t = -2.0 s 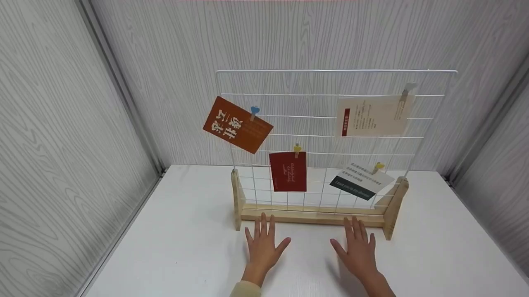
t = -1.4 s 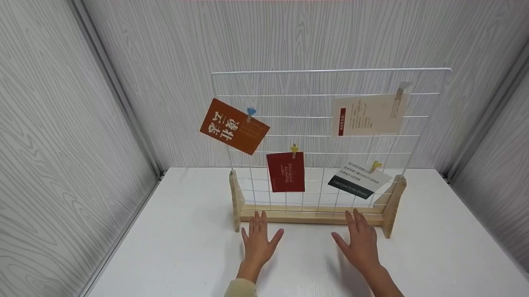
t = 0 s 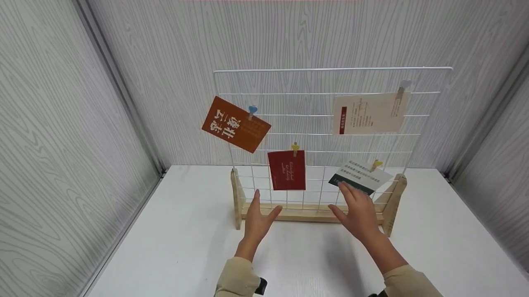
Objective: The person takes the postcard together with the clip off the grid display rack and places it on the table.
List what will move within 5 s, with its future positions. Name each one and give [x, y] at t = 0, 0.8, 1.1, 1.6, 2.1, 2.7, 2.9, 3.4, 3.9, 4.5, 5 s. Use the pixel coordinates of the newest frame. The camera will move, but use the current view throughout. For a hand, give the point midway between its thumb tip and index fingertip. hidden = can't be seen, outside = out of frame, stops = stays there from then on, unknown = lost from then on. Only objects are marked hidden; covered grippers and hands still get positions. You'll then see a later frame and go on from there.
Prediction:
left hand: [266, 194] [267, 185] [268, 182] [270, 178] [271, 173] stops
right hand: [330, 190] [323, 174] [319, 166] [307, 152] [300, 148] [294, 145] [292, 146] [289, 140] stops

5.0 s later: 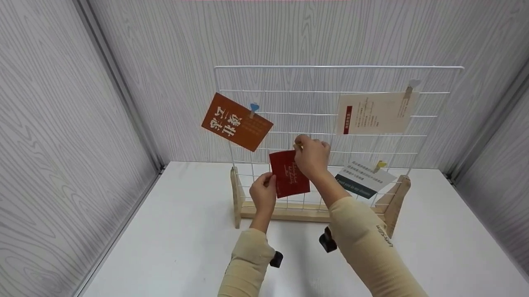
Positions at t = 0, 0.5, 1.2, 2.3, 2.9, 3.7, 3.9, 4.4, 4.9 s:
red postcard: [289, 174] [290, 174] [290, 176] [283, 180] [280, 182] [274, 189] [272, 191] [259, 196] [245, 199]
wooden clip with yellow heart: [296, 146] [297, 148] [300, 148] [312, 143] [312, 145] [323, 160] [331, 166] [345, 178] [361, 188]
left hand: [271, 171] [272, 171] [271, 172] [263, 178] [261, 180] [255, 187] [251, 189] [239, 192] [226, 196]
right hand: [291, 140] [292, 141] [296, 138] [308, 134] [310, 135] [320, 151] [327, 157] [342, 169] [358, 179]

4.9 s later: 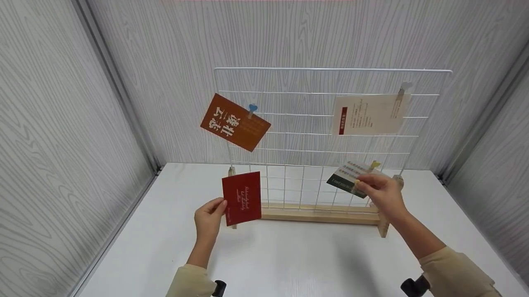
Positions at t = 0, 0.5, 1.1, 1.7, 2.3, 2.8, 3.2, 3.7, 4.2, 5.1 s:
red postcard: [243, 198] [225, 205] [209, 214] [198, 222] [190, 232] [187, 240] [190, 245] stops
wooden clip with yellow heart: [355, 186] [382, 204] [402, 219] [416, 235] [427, 248] [431, 266] [430, 271] stops
left hand: [224, 195] [205, 203] [189, 212] [177, 218] [169, 224] [169, 231] [170, 235] [172, 237] [172, 237] [167, 238]
right hand: [353, 177] [379, 195] [403, 212] [414, 226] [422, 240] [426, 258] [426, 265] stops

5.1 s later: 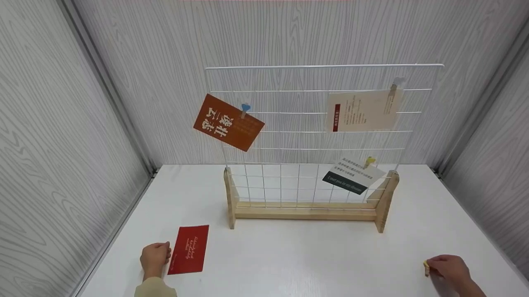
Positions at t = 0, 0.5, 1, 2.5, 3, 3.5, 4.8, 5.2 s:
left hand: [164, 241] [157, 242] [146, 228] [132, 187] [137, 173] [150, 162] [185, 143] [194, 141]

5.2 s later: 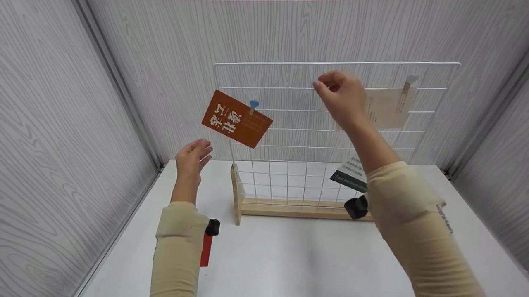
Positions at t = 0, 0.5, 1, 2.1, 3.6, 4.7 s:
left hand: [202, 137] [210, 136] [213, 135] [213, 129] stops
right hand: [313, 79] [277, 93] [257, 101] [248, 103] [248, 97] [248, 98]

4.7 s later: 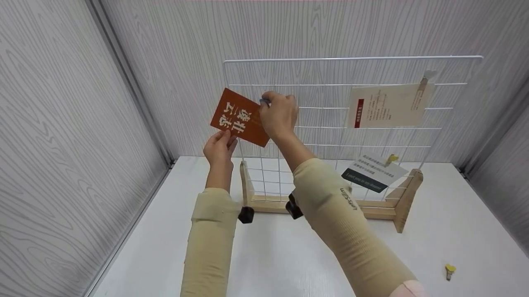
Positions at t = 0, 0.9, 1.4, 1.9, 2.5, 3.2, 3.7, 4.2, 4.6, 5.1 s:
orange postcard with white characters: [244, 117] [244, 119] [245, 119] [243, 121] [240, 127] [237, 137] [242, 147] [248, 159] [252, 169] [253, 179]
wooden clip with blue heart: [263, 102] [264, 105] [265, 106] [266, 105] [266, 103] [256, 105] [253, 114] [256, 132] [268, 150] [289, 164]
left hand: [224, 126] [225, 127] [226, 127] [224, 130] [219, 134] [214, 142] [219, 148] [223, 155] [227, 162] [230, 168]
right hand: [258, 96] [261, 99] [264, 98] [265, 97] [265, 96] [255, 98] [251, 107] [254, 125] [266, 143] [287, 157]

